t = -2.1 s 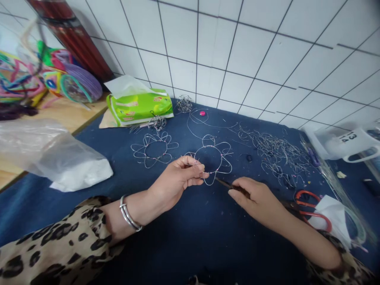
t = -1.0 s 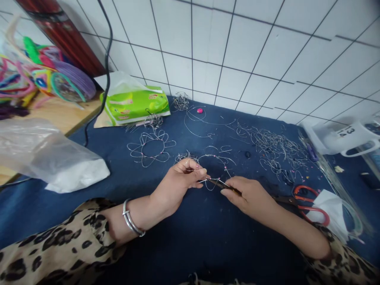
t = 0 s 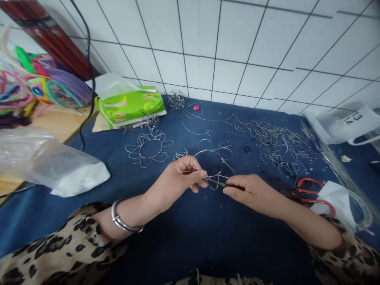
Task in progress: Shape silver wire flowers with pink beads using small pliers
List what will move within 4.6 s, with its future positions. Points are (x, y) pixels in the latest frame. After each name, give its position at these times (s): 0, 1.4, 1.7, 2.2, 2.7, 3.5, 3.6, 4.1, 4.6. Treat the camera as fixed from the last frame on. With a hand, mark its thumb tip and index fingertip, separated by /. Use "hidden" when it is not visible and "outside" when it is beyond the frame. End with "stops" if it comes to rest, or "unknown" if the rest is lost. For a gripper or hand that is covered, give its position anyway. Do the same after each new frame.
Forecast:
small yellow-handled pliers: (224, 184) (229, 184) stops
silver wire flower with pink beads: (209, 163) (212, 164) (213, 164) (212, 164) (214, 164) (214, 165) (214, 165) (214, 168) (215, 170)
left hand: (208, 172)/(202, 174) (213, 176)/(209, 182) (214, 180)/(206, 182) (214, 182)/(203, 181) (214, 182)/(203, 180) (214, 183)/(202, 182) stops
right hand: (226, 189)/(229, 197) (232, 189)/(239, 200) (231, 191)/(240, 202) (234, 191)/(239, 201) stops

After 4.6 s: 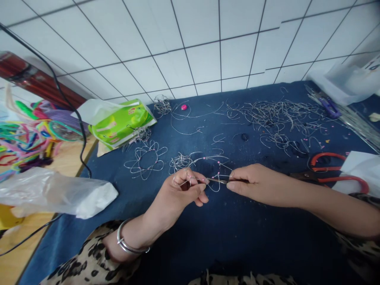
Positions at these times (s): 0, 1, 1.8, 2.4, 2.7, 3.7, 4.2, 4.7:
small yellow-handled pliers: (226, 181) (226, 182) (226, 183) (226, 178) (224, 183) (223, 190) (214, 186) (219, 176)
silver wire flower with pink beads: (205, 169) (206, 170) (210, 173) (209, 162) (214, 163) (201, 193) stops
left hand: (206, 186)/(197, 185) (206, 186)/(196, 186) (205, 185)/(197, 186) (206, 184)/(201, 182) (202, 179)/(203, 179) (198, 169)/(200, 177) stops
right hand: (229, 185)/(240, 194) (229, 185)/(243, 194) (230, 185)/(244, 196) (228, 182)/(238, 195) (226, 187)/(232, 202) (227, 194)/(233, 196) (218, 189)/(225, 188) (217, 182)/(225, 176)

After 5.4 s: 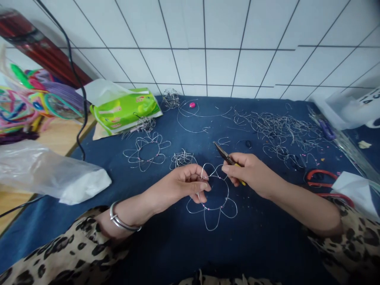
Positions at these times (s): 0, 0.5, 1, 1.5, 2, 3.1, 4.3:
small yellow-handled pliers: (229, 160) (230, 157) (233, 152) (224, 170) (230, 162) (222, 177) (220, 177)
silver wire flower with pink beads: (214, 193) (210, 185) (214, 181) (211, 182) (208, 184) (206, 192) (205, 191)
left hand: (209, 185)/(208, 180) (203, 177)/(203, 178) (203, 177)/(205, 172) (203, 176)/(203, 172) (201, 175)/(201, 171) (201, 181)/(202, 174) (202, 180)/(200, 172)
right hand: (223, 168)/(227, 172) (226, 166)/(229, 168) (229, 160)/(230, 164) (228, 174)/(229, 169) (232, 169)/(234, 164) (226, 181)/(231, 179) (224, 181)/(231, 180)

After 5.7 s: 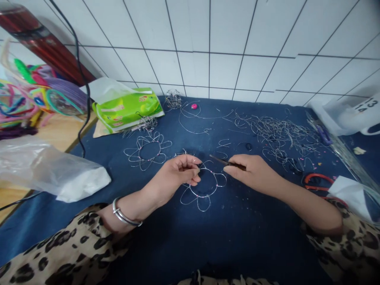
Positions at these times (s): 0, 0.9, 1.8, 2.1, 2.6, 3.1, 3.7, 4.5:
small yellow-handled pliers: (229, 164) (227, 164) (223, 171) (230, 169) (226, 181) (234, 190) (229, 176) (246, 187)
silver wire flower with pink beads: (203, 182) (206, 183) (202, 179) (197, 174) (196, 174) (205, 193) stops
left hand: (200, 171)/(201, 163) (201, 173)/(202, 168) (198, 163)/(197, 164) (193, 158)/(192, 160) (193, 158)/(192, 160) (189, 160)/(191, 153) (188, 187)/(198, 172) (167, 175)/(178, 167)
right hand: (226, 169)/(229, 173) (228, 172)/(228, 175) (225, 179)/(225, 180) (232, 176)/(233, 176) (235, 184)/(238, 185) (243, 195)/(247, 193) (237, 177)/(239, 179) (247, 194)/(243, 186)

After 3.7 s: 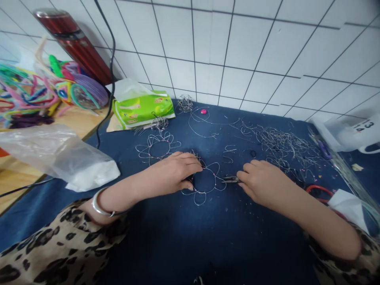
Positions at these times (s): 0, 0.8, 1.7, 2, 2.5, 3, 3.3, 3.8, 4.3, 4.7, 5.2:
small yellow-handled pliers: (234, 180) (251, 191) (241, 197) (240, 197) (239, 197) (239, 198) (240, 197) (239, 197) (240, 197) (247, 191) (226, 178)
short bent silver wire piece: hidden hidden hidden hidden hidden hidden hidden hidden (195, 145) (217, 171) (220, 179)
left hand: (195, 187)/(206, 174) (179, 173)/(189, 166) (192, 158)/(199, 159) (193, 157)/(199, 155) (192, 154)/(194, 156) (200, 155)/(202, 155) (199, 151)/(199, 151) (194, 148)/(197, 149) (189, 144)/(195, 145) (212, 169)/(214, 169) (217, 178)/(219, 181)
right hand: (242, 182)/(244, 183) (252, 198)/(247, 190) (243, 203)/(239, 196) (242, 203)/(238, 196) (241, 204)/(238, 196) (241, 204)/(238, 197) (241, 203)/(238, 196) (241, 204)/(238, 196) (242, 204)/(238, 197) (247, 198)/(242, 190) (223, 185)/(227, 188)

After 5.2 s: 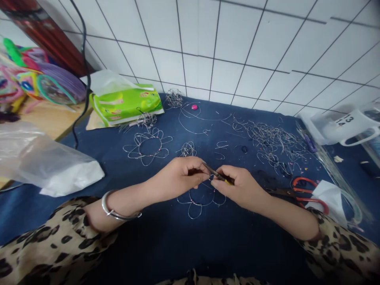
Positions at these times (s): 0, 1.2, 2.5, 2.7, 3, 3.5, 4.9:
small yellow-handled pliers: (217, 175) (222, 168) (224, 169) (226, 168) (221, 172) (219, 174) (220, 178)
left hand: (208, 175)/(210, 178) (203, 160)/(200, 167) (210, 177)/(214, 178) (210, 170)/(213, 167) (209, 172)/(214, 172) (207, 170)/(213, 173) (193, 153)/(196, 156)
right hand: (214, 182)/(218, 185) (216, 177)/(217, 179) (219, 178)/(221, 181) (220, 177)/(221, 179) (216, 180)/(219, 183) (213, 183)/(216, 185) (218, 179)/(216, 194)

